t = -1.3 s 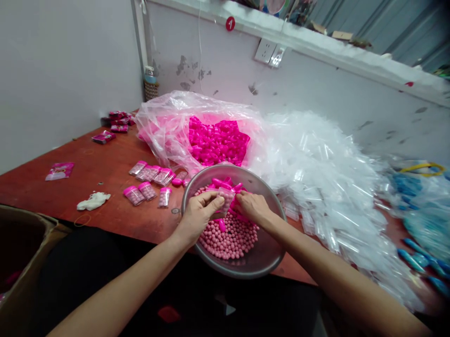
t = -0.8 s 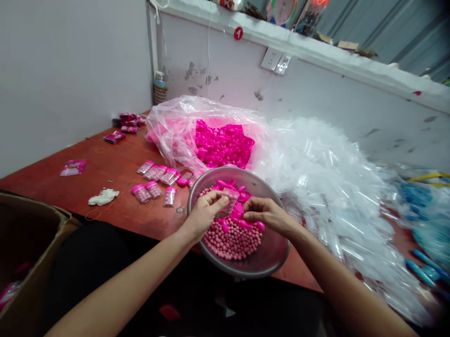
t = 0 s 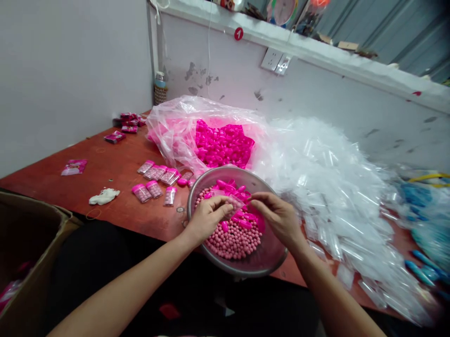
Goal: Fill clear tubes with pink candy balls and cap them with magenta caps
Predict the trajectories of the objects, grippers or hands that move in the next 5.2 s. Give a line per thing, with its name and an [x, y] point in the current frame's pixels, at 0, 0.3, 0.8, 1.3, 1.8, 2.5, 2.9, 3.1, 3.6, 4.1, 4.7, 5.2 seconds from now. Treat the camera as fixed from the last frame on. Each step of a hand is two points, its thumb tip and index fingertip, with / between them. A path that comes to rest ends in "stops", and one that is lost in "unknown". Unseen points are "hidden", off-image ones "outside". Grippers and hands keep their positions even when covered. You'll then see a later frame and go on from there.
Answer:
clear plastic tube: [231, 204] [232, 206] [234, 208] [233, 214] [227, 211] [233, 214] [234, 218] [234, 214] hidden hidden hidden hidden
magenta cap: hidden hidden [255, 216] [241, 212] [237, 197] [245, 211] [245, 215] [244, 210] hidden hidden hidden hidden
clear plastic tube: [318, 251] [318, 251] [318, 251] [318, 251] [318, 251] [318, 251] [318, 251] [318, 251] [318, 251] [307, 237] [279, 226] [239, 211]
left hand: [235, 205]/[238, 204] [237, 211]/[244, 204] [238, 210]/[245, 205] [236, 213]/[242, 206] [233, 201]/[236, 195] [237, 213]/[243, 205] [236, 215]/[244, 204] [234, 210]/[239, 202] [206, 172]/[202, 161] [222, 199]/[221, 189] [219, 200]/[224, 193] [233, 212]/[238, 199]
right hand: [251, 203]/[249, 199] [245, 203]/[239, 198] [249, 206]/[247, 195] [243, 215]/[242, 208] [263, 211]/[253, 193] [263, 210]/[249, 201] [249, 211]/[236, 208] [247, 205]/[232, 205] [314, 236]/[307, 229] [305, 240]/[304, 233] [220, 235]/[215, 231] [239, 225]/[234, 206]

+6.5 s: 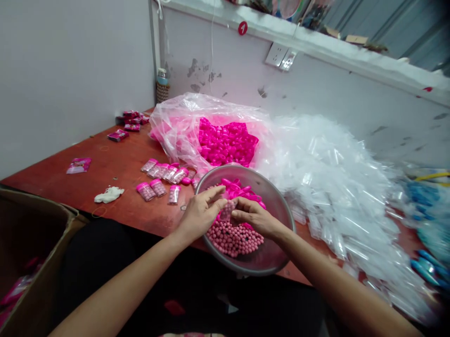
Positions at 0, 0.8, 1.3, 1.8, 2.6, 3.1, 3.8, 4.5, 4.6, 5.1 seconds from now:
clear plastic tube: [227, 212] [247, 214] [237, 205] [240, 207] [240, 208] [239, 215] [241, 220] [234, 211] [234, 212] [186, 194]
magenta cap: hidden hidden hidden hidden hidden [247, 214] [250, 218] [240, 202] [240, 201] [187, 188]
left hand: [227, 200]/[228, 188] [243, 216]/[250, 215] [241, 204]/[243, 199] [245, 214]/[247, 203] [243, 212]/[246, 206] [243, 219]/[249, 214] [246, 222]/[249, 222] [241, 210]/[243, 210] [242, 207]/[243, 206] [208, 179]/[205, 167]
right hand: [232, 212]/[232, 212] [249, 222]/[248, 218] [257, 215]/[259, 216] [253, 200]/[246, 195] [256, 217]/[257, 217] [252, 219]/[250, 219] [254, 225]/[246, 203] [234, 219]/[244, 193] [233, 218]/[242, 189] [235, 202]/[230, 195]

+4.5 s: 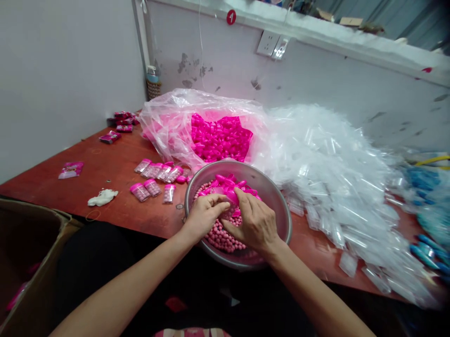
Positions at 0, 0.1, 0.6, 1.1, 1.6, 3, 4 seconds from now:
clear plastic tube: [226, 208] [226, 208] [179, 193] [136, 180] stops
magenta cap: [233, 198] [232, 197] [179, 187] [128, 178] stops
clear plastic tube: [217, 193] [217, 193] [217, 193] [234, 214] [218, 223] [227, 202] [213, 189]
left hand: [232, 206]/[234, 206] [232, 203]/[234, 202] [197, 177]/[195, 164] [206, 188]/[208, 178] [206, 188]/[209, 180] [229, 197]/[231, 192] [213, 187]/[214, 180]
right hand: [226, 216]/[235, 189] [225, 214]/[233, 185] [228, 198]/[223, 192] [234, 215]/[233, 208] [215, 230]/[212, 220] [248, 222]/[246, 216] [225, 202]/[231, 203]

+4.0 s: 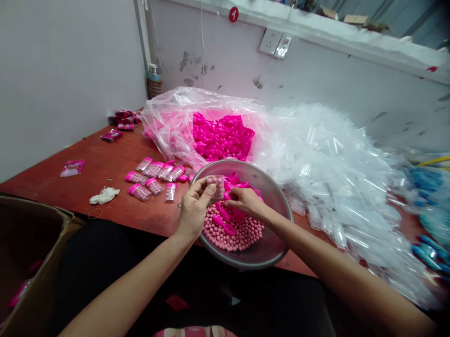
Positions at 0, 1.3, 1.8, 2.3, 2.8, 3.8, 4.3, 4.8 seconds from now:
clear plastic tube: [216, 187] [230, 205] [229, 207] [232, 211] [222, 206] [201, 188] [192, 180] [192, 180]
magenta cap: [228, 196] [239, 202] [242, 200] [245, 209] [239, 199] hidden hidden hidden
left hand: [215, 186]/[215, 179] [234, 207]/[241, 198] [234, 203]/[239, 194] [238, 210]/[245, 203] [230, 197]/[234, 186] [238, 216]/[243, 204] [221, 224]/[228, 210] [169, 182]/[170, 169]
right hand: [226, 201]/[232, 202] [244, 207]/[234, 195] [252, 213]/[246, 192] [249, 208]/[237, 208] [249, 204]/[234, 200] unknown

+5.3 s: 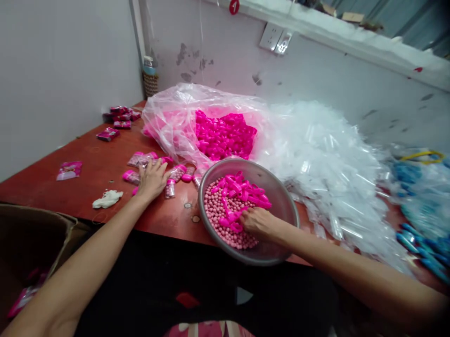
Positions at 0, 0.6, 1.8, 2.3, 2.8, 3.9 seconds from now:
clear plastic tube: hidden [243, 202] [239, 201] [235, 197] [230, 192] [235, 202]
left hand: [170, 171]/[168, 162] [241, 205]/[248, 190] [248, 198]/[249, 191] [250, 199]/[249, 192] [242, 187]/[240, 184] [242, 199]/[249, 192]
right hand: [248, 222]/[244, 224] [247, 213]/[242, 194] [264, 209]/[261, 208] [257, 195]/[251, 192] [241, 218]/[240, 214] [248, 202]/[245, 199]

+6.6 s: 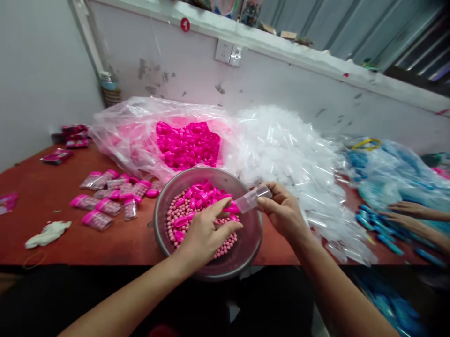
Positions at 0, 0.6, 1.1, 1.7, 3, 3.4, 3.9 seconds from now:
clear plastic tube: [262, 194] [216, 221] [206, 218] [194, 215] [189, 203] stops
clear plastic tube: [245, 202] [197, 227] [185, 196] hidden hidden hidden hidden
magenta cap: hidden hidden hidden hidden [196, 247] [207, 202] [207, 203]
left hand: [237, 221]/[233, 199] [199, 225]/[199, 231] [182, 190]/[184, 178] [188, 205]/[192, 189] [191, 199]/[194, 194] [193, 200]/[195, 199] [195, 205]/[196, 203]
right hand: [259, 197]/[260, 190] [226, 223]/[211, 211] [207, 223]/[207, 225] [195, 225]/[191, 207] [195, 252]/[196, 250] [211, 209]/[217, 201] [212, 205]/[205, 204]

